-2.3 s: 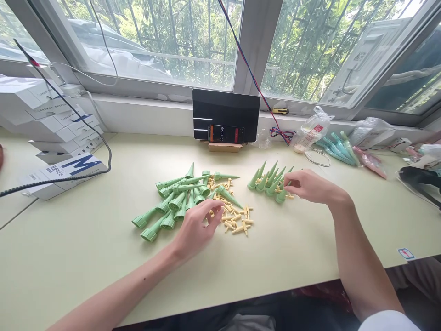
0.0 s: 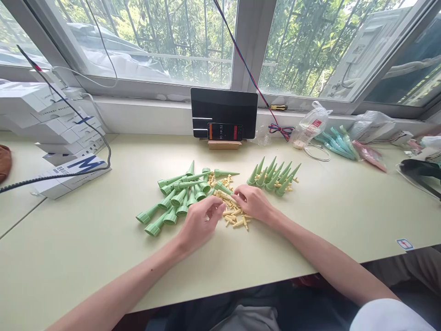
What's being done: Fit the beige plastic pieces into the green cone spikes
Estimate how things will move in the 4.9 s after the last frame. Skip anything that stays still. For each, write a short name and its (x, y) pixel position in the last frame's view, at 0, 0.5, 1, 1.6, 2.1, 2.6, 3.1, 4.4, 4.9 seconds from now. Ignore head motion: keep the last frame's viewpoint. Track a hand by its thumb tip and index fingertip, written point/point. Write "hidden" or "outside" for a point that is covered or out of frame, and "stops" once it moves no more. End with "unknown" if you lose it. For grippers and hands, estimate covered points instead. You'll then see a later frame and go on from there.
green cone spike: (224, 189) (220, 196) (222, 195) (222, 196) (212, 197) (212, 203) (217, 208) (216, 209) (221, 211)
beige plastic piece: hidden hidden hidden hidden hidden hidden (235, 220) (235, 215) (231, 203)
left hand: (225, 206)/(223, 212) (215, 192)/(212, 188) (216, 193)/(218, 184) (220, 194)/(219, 186) (209, 186)/(207, 186) (211, 188)/(210, 190) (216, 192)/(223, 193) (216, 191)/(221, 194) (221, 194)/(223, 193)
right hand: (233, 196)/(236, 199) (230, 205)/(231, 207) (230, 206)/(232, 210) (229, 207)/(232, 211) (237, 205)/(248, 222) (232, 211)/(242, 221) (234, 226)/(237, 223) (236, 217)/(237, 218) (235, 206)/(234, 207)

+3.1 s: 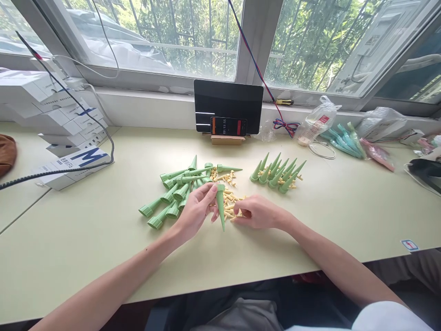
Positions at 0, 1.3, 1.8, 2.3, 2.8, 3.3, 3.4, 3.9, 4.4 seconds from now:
beige plastic piece: (236, 215) (237, 210) (234, 198) (232, 195) (231, 196) (233, 197) stops
left hand: (219, 187)/(225, 189) (218, 186)/(223, 189) (223, 189)/(226, 188) (225, 192)/(225, 190) (228, 196)/(226, 191) (230, 200)/(227, 192) (229, 200)/(227, 192) (230, 202)/(230, 191) (230, 204)/(231, 191)
right hand: (235, 221)/(239, 218) (238, 212)/(239, 214) (237, 201)/(236, 203) (239, 201)/(234, 201) (238, 200)/(234, 201) (238, 199)/(237, 204) (239, 199)/(238, 205) (241, 197)/(245, 208) (241, 196)/(247, 209)

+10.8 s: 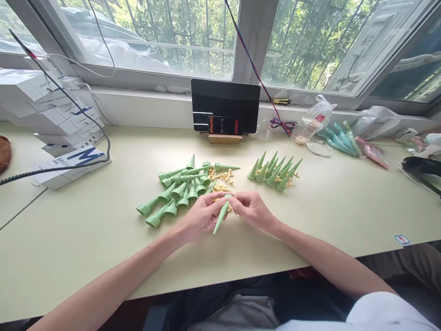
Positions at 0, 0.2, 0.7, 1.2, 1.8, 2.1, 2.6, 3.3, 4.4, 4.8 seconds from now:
green cone spike: (223, 212) (223, 213) (222, 213) (221, 213) (223, 206) (224, 205) (221, 202) (220, 206) stops
left hand: (230, 197)/(235, 197) (230, 198)/(236, 197) (229, 198)/(236, 199) (230, 198)/(236, 199) (226, 192)/(230, 188) (227, 194)/(227, 188) (224, 195)/(222, 185) (221, 196)/(223, 189) (221, 198)/(219, 206) (223, 199)/(221, 207)
right hand: (228, 199)/(240, 213) (229, 199)/(240, 214) (228, 200)/(241, 213) (228, 201)/(240, 213) (231, 197)/(235, 210) (231, 195)/(237, 208) (243, 182)/(242, 191) (240, 186)/(250, 194) (231, 208)/(232, 208) (231, 210)/(234, 210)

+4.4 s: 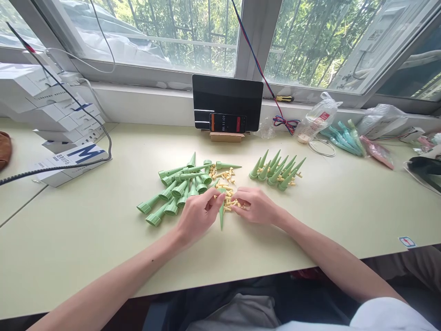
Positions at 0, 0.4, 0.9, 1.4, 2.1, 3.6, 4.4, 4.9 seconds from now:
green cone spike: (222, 207) (222, 207) (221, 208) (222, 210) (221, 208) (222, 205) (221, 196) (221, 197)
beige plastic piece: (234, 204) (232, 206) (231, 200) (231, 198) (232, 189) (238, 184) stops
left hand: (222, 196)/(220, 204) (224, 198)/(222, 206) (226, 199)/(227, 201) (225, 199)/(227, 202) (224, 197)/(224, 204) (226, 197)/(223, 192) (223, 190)/(219, 180) (225, 190)/(223, 181)
right hand: (232, 207)/(233, 207) (232, 209)/(235, 209) (234, 203)/(233, 203) (234, 203)/(233, 203) (238, 195)/(234, 194) (243, 188)/(238, 186) stops

